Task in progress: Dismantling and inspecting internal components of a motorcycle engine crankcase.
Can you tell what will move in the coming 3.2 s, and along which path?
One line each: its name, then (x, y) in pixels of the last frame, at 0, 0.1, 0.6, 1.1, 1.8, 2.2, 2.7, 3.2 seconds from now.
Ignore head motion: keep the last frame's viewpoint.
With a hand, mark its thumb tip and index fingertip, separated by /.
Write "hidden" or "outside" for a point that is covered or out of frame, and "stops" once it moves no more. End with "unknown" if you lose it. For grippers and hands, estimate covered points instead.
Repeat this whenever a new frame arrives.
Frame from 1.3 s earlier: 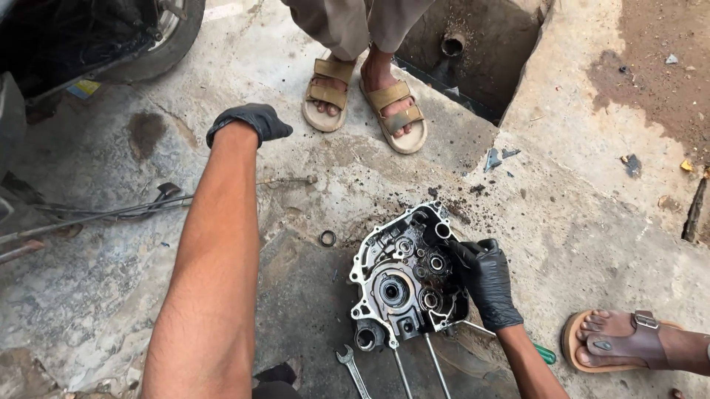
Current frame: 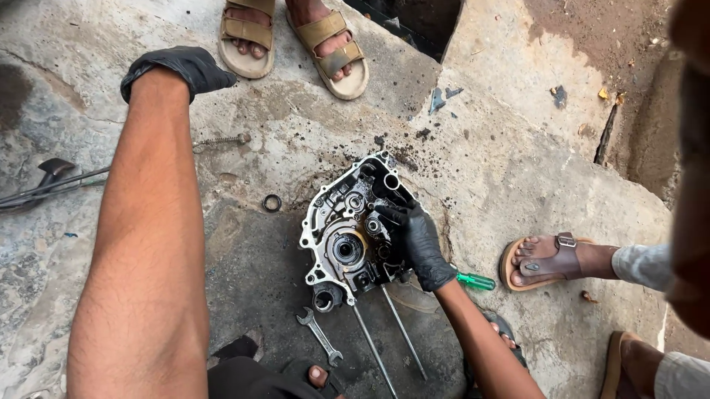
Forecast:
left hand: (237, 86)/(209, 77) (238, 86)/(211, 78) (233, 88)/(208, 77) (219, 79)/(195, 71) (216, 75)/(193, 62) (231, 79)/(205, 74) (240, 84)/(210, 77) (237, 79)/(211, 72)
right hand: (399, 208)/(391, 201) (394, 214)/(383, 207) (381, 214)/(374, 204) (375, 216)/(356, 207) (390, 194)/(387, 183) (376, 178)/(368, 169) (359, 188)/(352, 180) (361, 190)/(348, 179)

